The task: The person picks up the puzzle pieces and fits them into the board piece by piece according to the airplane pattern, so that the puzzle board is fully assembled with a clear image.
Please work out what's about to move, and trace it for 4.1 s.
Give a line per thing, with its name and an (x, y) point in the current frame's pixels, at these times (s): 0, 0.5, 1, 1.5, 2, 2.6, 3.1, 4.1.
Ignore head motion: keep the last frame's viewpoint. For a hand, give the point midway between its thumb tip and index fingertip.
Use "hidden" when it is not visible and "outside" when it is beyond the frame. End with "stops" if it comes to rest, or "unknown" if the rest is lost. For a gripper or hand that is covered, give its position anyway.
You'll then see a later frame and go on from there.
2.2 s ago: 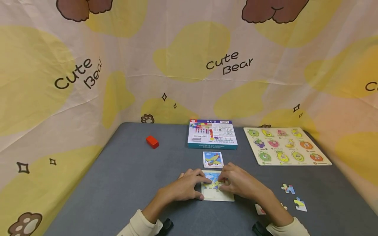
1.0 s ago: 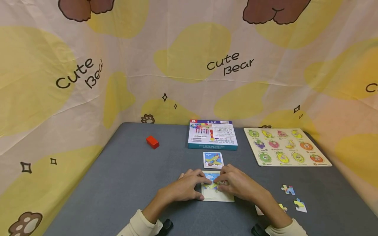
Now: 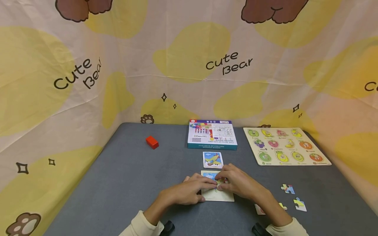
blue sky puzzle piece: (288, 189) (288, 189) (288, 189) (288, 189) (288, 189) (289, 189) (289, 189) (256, 180)
right hand: (215, 185) (225, 184) (246, 185) (269, 185) (284, 188) (288, 190) (289, 191) (256, 183)

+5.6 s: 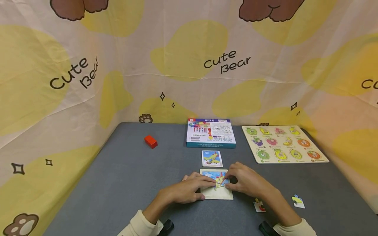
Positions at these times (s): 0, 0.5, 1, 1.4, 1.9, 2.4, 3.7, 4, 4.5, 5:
right hand: (223, 184) (222, 185) (220, 186) (220, 186) (220, 184) (221, 182) (223, 181) (226, 182) (247, 199) (259, 212)

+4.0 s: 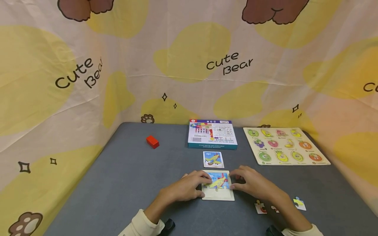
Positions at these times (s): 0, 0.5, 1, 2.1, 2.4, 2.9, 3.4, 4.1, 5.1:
white and red corner puzzle piece: (261, 208) (261, 208) (261, 209) (252, 201) (239, 194) (219, 192) (211, 192) stops
right hand: (227, 183) (249, 201) (260, 213) (250, 205) (238, 198) (219, 194) (210, 194) (208, 195) (207, 195)

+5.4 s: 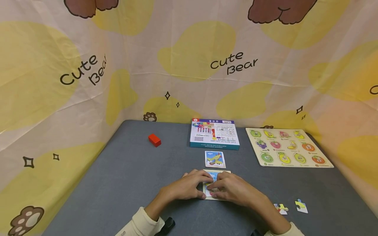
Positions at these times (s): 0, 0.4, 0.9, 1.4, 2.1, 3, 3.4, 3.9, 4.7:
yellow, red and white puzzle piece: (282, 208) (282, 208) (282, 208) (282, 208) (282, 208) (281, 209) (281, 209) (279, 207) (266, 199)
right hand: (208, 194) (208, 193) (209, 193) (219, 191) (258, 200) (280, 211) (281, 211) (281, 211) (265, 204)

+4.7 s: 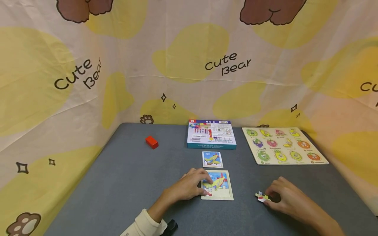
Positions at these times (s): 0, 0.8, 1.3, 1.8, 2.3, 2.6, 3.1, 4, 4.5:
yellow, red and white puzzle piece: (263, 197) (232, 190) (217, 191) stops
right hand: (263, 202) (230, 191) (218, 193) (216, 193) (213, 194) (214, 194) (214, 194) (213, 194) (216, 191)

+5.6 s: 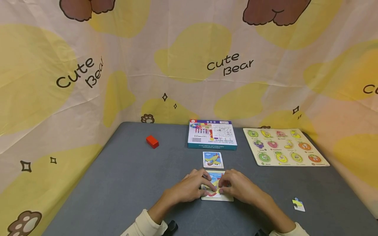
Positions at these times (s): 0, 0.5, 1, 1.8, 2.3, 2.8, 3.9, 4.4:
yellow, blue and white corner puzzle piece: (298, 205) (298, 205) (298, 205) (298, 204) (299, 205) (298, 205) (290, 202) (261, 193)
right hand: (217, 190) (218, 190) (247, 189) (297, 204) (298, 207) (298, 208) (291, 206) (261, 199)

